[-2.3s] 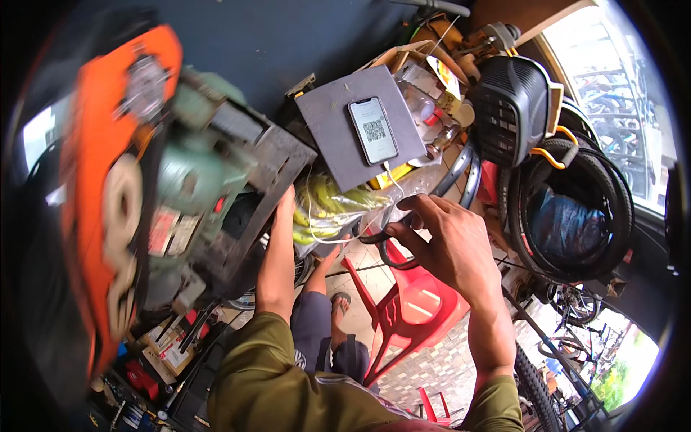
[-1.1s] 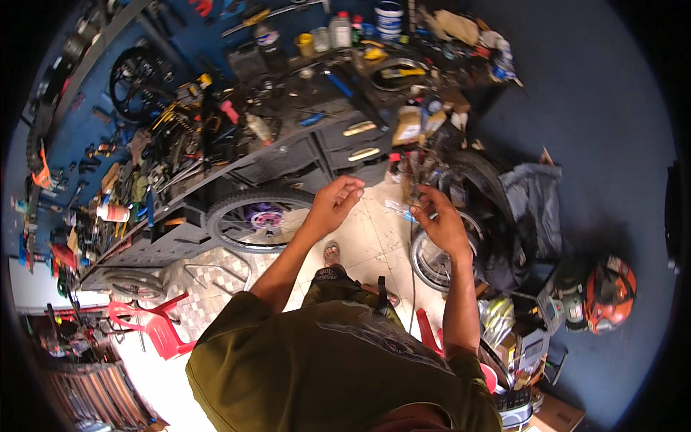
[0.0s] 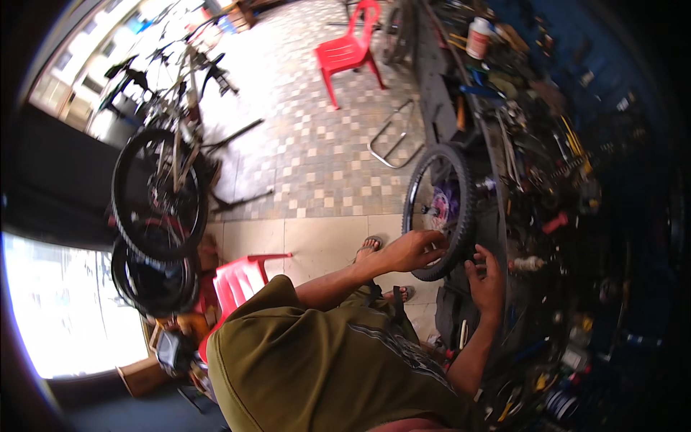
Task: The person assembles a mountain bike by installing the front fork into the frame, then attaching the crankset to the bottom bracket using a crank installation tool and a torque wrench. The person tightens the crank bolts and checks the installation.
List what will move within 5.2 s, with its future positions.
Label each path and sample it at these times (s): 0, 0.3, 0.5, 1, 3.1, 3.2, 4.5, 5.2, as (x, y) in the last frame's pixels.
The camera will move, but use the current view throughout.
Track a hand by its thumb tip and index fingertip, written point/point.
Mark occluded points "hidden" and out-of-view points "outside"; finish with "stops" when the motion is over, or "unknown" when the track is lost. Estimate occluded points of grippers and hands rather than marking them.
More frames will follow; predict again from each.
black crank arm with spindle and pedal: hidden hidden hidden hidden (514, 72) (508, 73) (549, 355) (548, 336)
left hand: (441, 254)/(444, 246) (366, 232)/(367, 225) (333, 229)/(335, 222) (368, 220)/(374, 217) (515, 96)/(514, 77) (507, 93)/(506, 73) (531, 366)/(536, 361) (529, 351)/(542, 336)
right hand: (467, 264)/(477, 247) (413, 242)/(416, 220) (368, 238)/(371, 217) (390, 234)/(405, 217) (484, 297)/(495, 297) (485, 299)/(495, 299) (562, 396)/(568, 398) (566, 402)/(575, 406)

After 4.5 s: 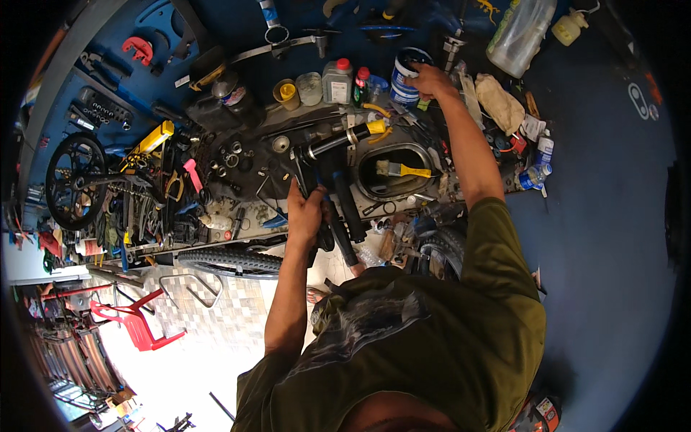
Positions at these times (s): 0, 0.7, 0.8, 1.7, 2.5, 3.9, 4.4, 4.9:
black crank arm with spindle and pedal: (307, 164) (281, 177) (272, 183) (217, 230) (217, 230) (229, 244) (234, 254) (232, 256)
left hand: (323, 188)/(317, 181) (301, 201)/(284, 185) (293, 206)/(271, 188) (241, 250)/(218, 234) (243, 245)/(231, 234) (250, 261)/(219, 246) (241, 259)/(218, 248) (233, 259)/(211, 250)
right hand: (403, 80)/(411, 64) (400, 80)/(411, 57) (362, 124)/(354, 91) (269, 253)/(226, 230) (275, 230)/(227, 221) (265, 293)/(226, 241) (263, 269)/(215, 252) (258, 283)/(219, 251)

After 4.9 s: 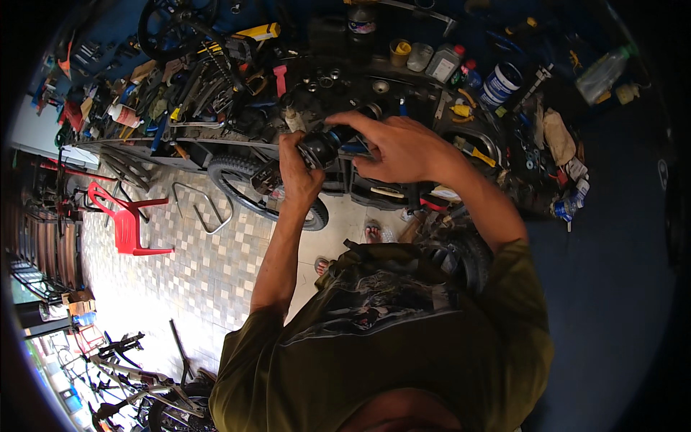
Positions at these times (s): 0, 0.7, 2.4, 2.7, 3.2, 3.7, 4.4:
black crank arm with spindle and pedal: (316, 148) (312, 148) (306, 134) (319, 140) (314, 148) (317, 125) (370, 130)
left hand: (312, 154)/(300, 133) (311, 148)/(295, 129) (331, 153)/(326, 142) (332, 155)/(309, 131) (322, 156)/(302, 135) (347, 147)/(336, 133) (388, 157)/(380, 140)
right hand: (362, 165)/(334, 121) (358, 163)/(330, 115) (363, 171)/(348, 126) (387, 163)/(342, 134) (402, 138)/(397, 87) (435, 131)/(437, 93) (513, 98)/(515, 81)

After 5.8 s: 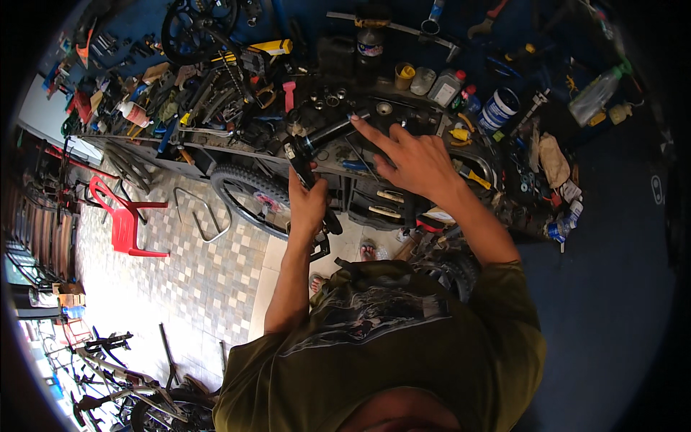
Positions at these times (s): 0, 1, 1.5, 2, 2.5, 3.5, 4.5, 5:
black crank arm with spindle and pedal: (300, 154) (311, 163) (341, 165) (374, 181) (394, 166) (353, 184) (352, 247) (360, 252)
left hand: (324, 181)/(314, 164) (324, 170)/(303, 159) (344, 182)/(328, 153) (368, 195)/(365, 172) (376, 171)/(383, 158) (327, 184)/(334, 174) (327, 224)/(337, 226) (341, 230)/(344, 228)
right hand: (383, 157)/(357, 118) (414, 146)/(365, 125) (463, 133)/(417, 112) (509, 124)/(521, 104) (505, 122)/(510, 105) (428, 150)/(398, 125) (463, 123)/(376, 142) (489, 149)/(404, 181)

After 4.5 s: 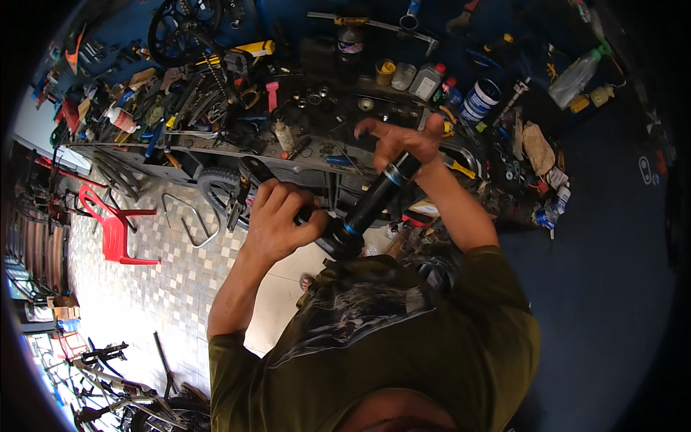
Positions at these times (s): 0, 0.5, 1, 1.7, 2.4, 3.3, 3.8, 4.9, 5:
black crank arm with spindle and pedal: (337, 235) (345, 240) (338, 220) (300, 188) (293, 189) (301, 190) (247, 227) (133, 250) (129, 252)
left hand: (311, 214)/(321, 215) (325, 219)/(327, 216) (312, 199)/(320, 197) (272, 185)/(279, 176) (263, 192)/(270, 175) (304, 199)/(288, 187) (258, 239)/(238, 228) (142, 253)/(135, 252) (139, 250)/(132, 250)
right hand: (441, 109)/(356, 132) (466, 130)/(384, 165) (454, 128)/(368, 145) (366, 157)/(341, 115) (350, 138)/(304, 113) (378, 144)/(331, 125) (259, 193)/(244, 173) (171, 111)/(170, 103) (173, 110)/(173, 104)

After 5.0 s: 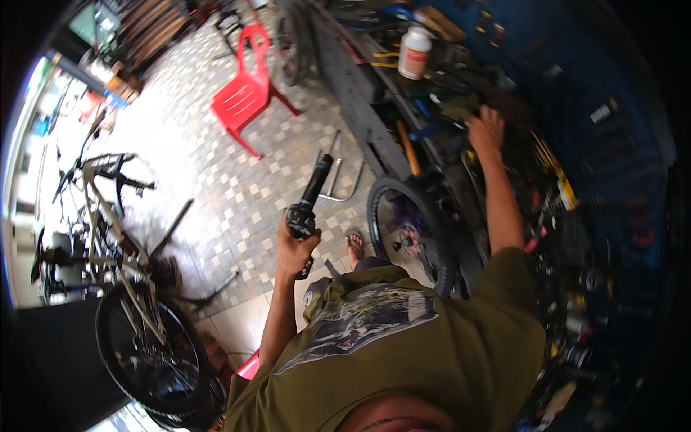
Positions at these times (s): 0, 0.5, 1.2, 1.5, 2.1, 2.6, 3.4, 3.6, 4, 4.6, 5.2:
black crank arm with spindle and pedal: (300, 218) (250, 173) (159, 216) (132, 211) (99, 166) (60, 184) (98, 256) (115, 261) (135, 276) (145, 285) (148, 286)
left hand: (318, 234)/(308, 222) (274, 184)/(262, 176) (167, 205)/(162, 212) (141, 209)/(135, 212) (107, 177)/(98, 176) (100, 250)/(102, 248) (103, 284)/(104, 294) (112, 288)/(115, 297) (115, 285)/(117, 286) (160, 302)/(169, 301) (163, 301)/(169, 301)
right hand: (468, 125)/(472, 119) (483, 124)/(486, 115) (210, 189)/(198, 170) (132, 226)/(131, 212) (98, 168)/(99, 174) (56, 175)/(64, 191) (93, 261)/(103, 258) (109, 265)/(120, 260) (130, 278)/(140, 275) (139, 287)/(150, 285) (142, 289)/(152, 287)

